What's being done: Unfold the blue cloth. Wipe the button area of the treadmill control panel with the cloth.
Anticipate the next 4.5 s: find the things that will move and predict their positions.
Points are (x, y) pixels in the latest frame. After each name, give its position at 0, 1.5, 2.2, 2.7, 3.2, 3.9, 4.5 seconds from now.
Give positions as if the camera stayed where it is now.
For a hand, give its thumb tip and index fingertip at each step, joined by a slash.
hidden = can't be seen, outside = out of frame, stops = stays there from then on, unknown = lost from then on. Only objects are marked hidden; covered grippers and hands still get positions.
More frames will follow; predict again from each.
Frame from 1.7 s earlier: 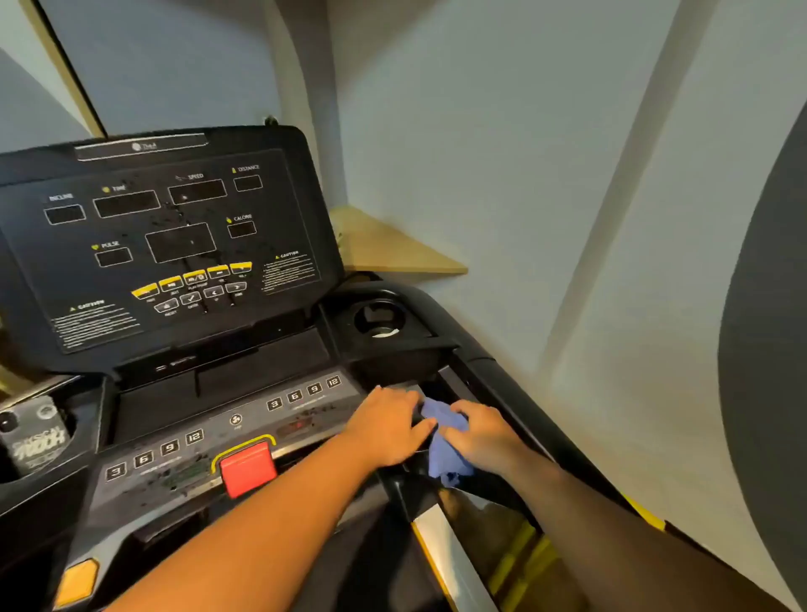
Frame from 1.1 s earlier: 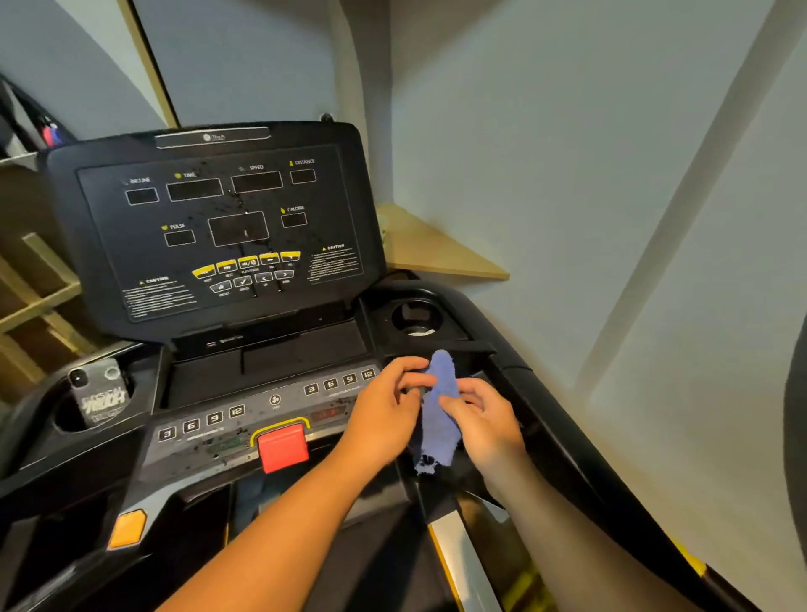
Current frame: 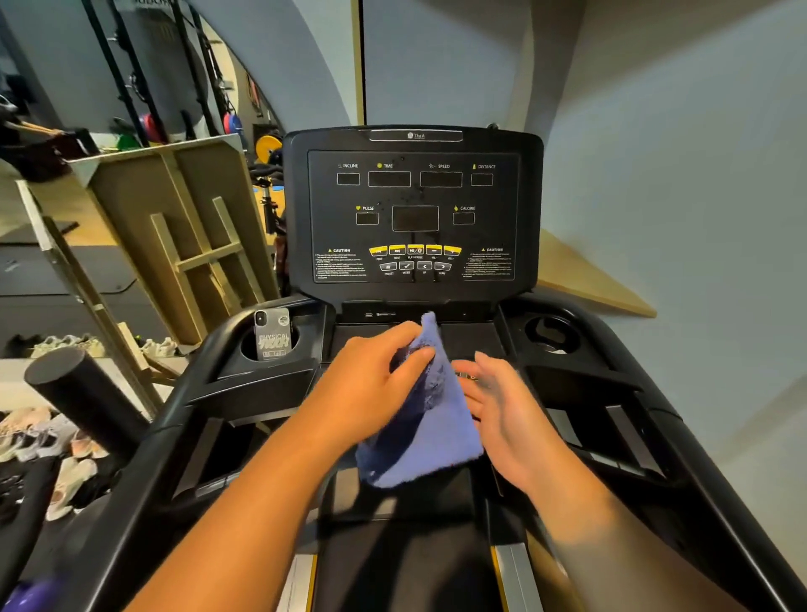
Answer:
blue cloth: (424, 416) (432, 410) (453, 433) (543, 390) (509, 404) (470, 392) (494, 402)
left hand: (430, 349)/(419, 363) (399, 397)/(406, 375) (427, 361)/(422, 367) (279, 414)/(286, 415) (265, 421)/(275, 447) stops
right hand: (467, 361)/(442, 366) (459, 409)/(451, 405) (485, 377)/(433, 387) (542, 377)/(533, 377) (496, 444)/(504, 405) (453, 433)/(454, 385) (492, 446)/(483, 400)

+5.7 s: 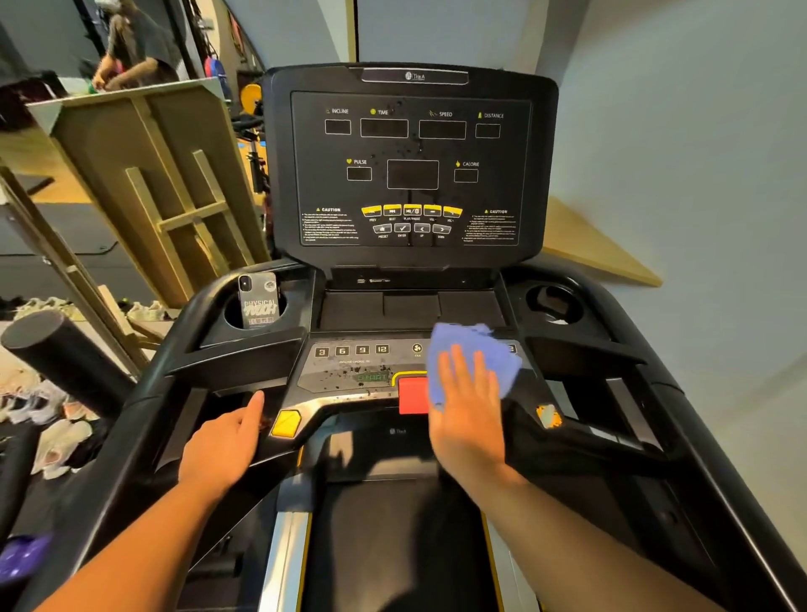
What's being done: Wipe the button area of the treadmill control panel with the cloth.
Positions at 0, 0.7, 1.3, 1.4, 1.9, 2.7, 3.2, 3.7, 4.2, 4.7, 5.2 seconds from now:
blue cloth: (469, 362) (503, 361) (505, 358) (470, 362) (472, 367) (510, 359) (339, 377) (367, 356) (394, 368) (370, 363) (358, 387)
right hand: (435, 401)/(447, 358) (496, 398)/(495, 354) (480, 395)/(497, 349) (443, 402)/(450, 358) (444, 412)/(452, 367) (487, 399)/(505, 361) (316, 426)/(325, 371) (328, 401)/(353, 360) (368, 416)/(389, 372) (362, 410)/(365, 361) (382, 432)/(355, 386)

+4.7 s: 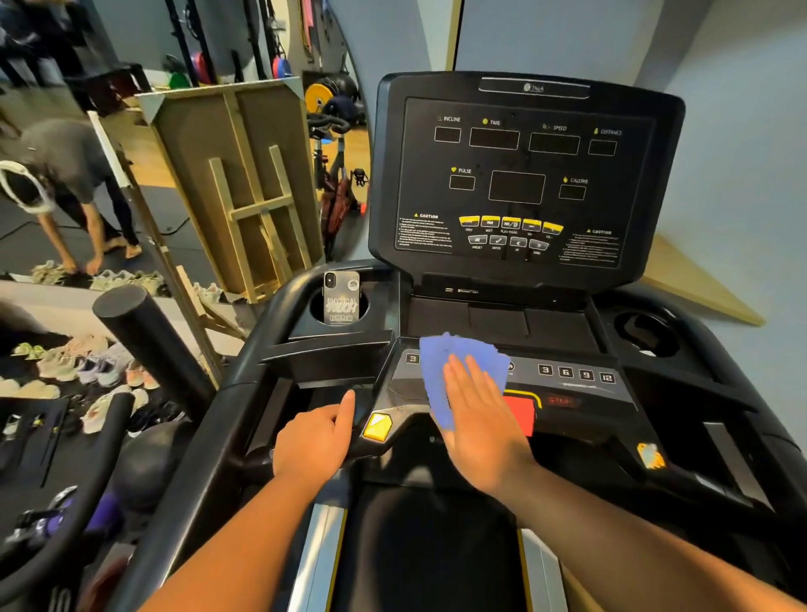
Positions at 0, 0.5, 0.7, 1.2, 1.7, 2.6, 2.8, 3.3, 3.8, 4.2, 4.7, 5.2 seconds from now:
blue cloth: (460, 375) (446, 398) (443, 362) (505, 375) (435, 392) (449, 399) (468, 367) (460, 367) (530, 381) (588, 382) (536, 387) (433, 377)
right hand: (450, 423)/(455, 373) (469, 448)/(443, 396) (413, 405)/(422, 360) (485, 421)/(497, 378) (452, 442)/(427, 391) (467, 449)/(443, 397) (435, 402)/(449, 357) (445, 413)/(447, 365) (523, 437)/(519, 379) (540, 405)/(566, 376) (539, 438)/(531, 387) (423, 426)/(414, 372)

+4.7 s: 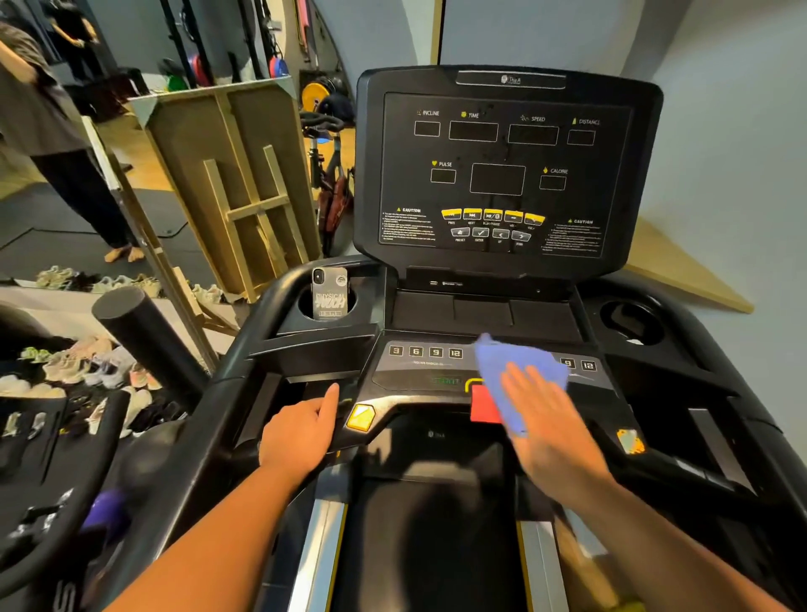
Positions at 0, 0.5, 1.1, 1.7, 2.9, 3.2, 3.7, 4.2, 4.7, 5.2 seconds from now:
blue cloth: (517, 376) (415, 368) (413, 379) (537, 362) (484, 353) (377, 373) (532, 353) (571, 360) (578, 359) (571, 363)
right hand: (520, 426)/(512, 376) (406, 416)/(397, 364) (430, 430)/(408, 380) (493, 393)/(516, 359) (448, 392)/(469, 350) (377, 424)/(355, 378) (530, 398)/(527, 349) (541, 394)/(551, 348) (553, 396)/(564, 349) (554, 411)/(566, 356)

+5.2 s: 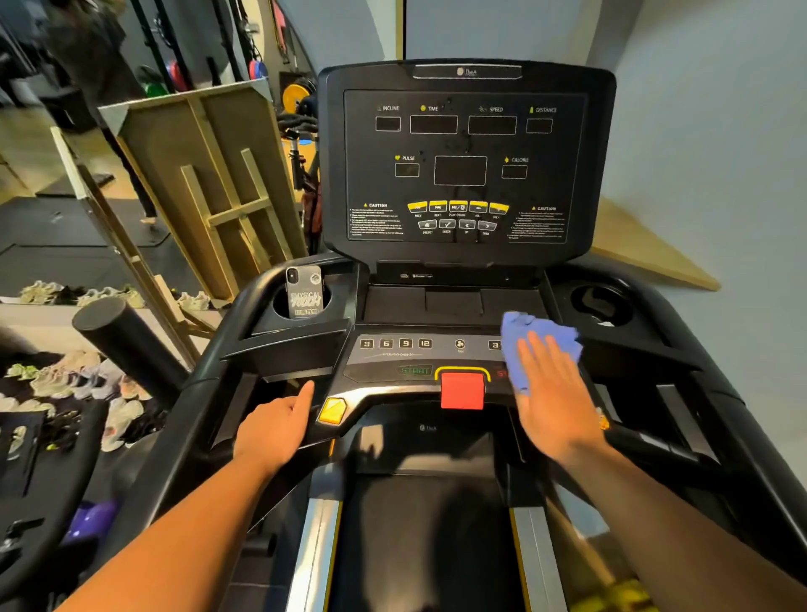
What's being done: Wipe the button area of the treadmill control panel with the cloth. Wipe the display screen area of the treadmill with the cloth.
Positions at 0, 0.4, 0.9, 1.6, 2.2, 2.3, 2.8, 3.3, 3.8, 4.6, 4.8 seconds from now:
blue cloth: (537, 347) (508, 357) (513, 352) (345, 371) (486, 205) (523, 158) (433, 193) (404, 187) (391, 164) (461, 237) (482, 237)
left hand: (308, 382)/(310, 407) (307, 382)/(311, 411) (307, 383)/(310, 408) (302, 352)/(304, 393) (341, 244)/(335, 253) (338, 239)/(332, 247) (347, 243)/(356, 254) (348, 247)/(358, 265) stops
right hand: (523, 394)/(532, 340) (498, 401)/(496, 356) (477, 392)/(496, 352) (338, 400)/(337, 373) (487, 169)/(480, 191) (524, 126)/(517, 150) (440, 233)/(416, 196) (414, 226)/(387, 193) (390, 205)/(374, 162) (470, 274)/(444, 245) (485, 273)/(461, 248)

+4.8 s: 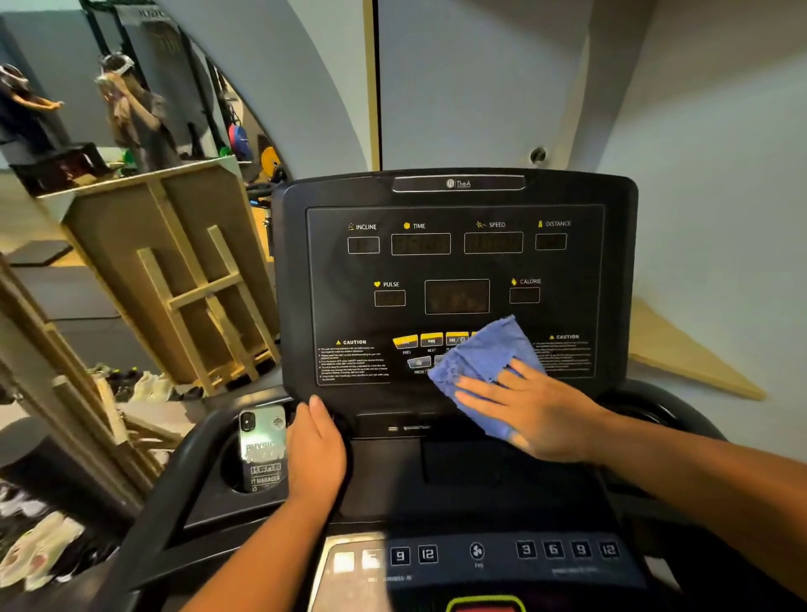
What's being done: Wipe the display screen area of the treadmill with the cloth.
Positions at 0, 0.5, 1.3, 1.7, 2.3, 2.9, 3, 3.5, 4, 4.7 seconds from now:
blue cloth: (489, 374) (494, 377) (592, 198) (590, 194) (580, 224) (488, 244) (515, 211) (402, 273) (330, 283) (360, 225)
right hand: (498, 424)/(464, 388) (510, 420)/(474, 383) (531, 225)/(555, 175) (541, 234)/(562, 189) (525, 264)/(549, 213) (466, 297)/(453, 243) (496, 265)/(486, 210) (416, 319)/(381, 277) (355, 320)/(311, 287) (365, 277)/(339, 225)

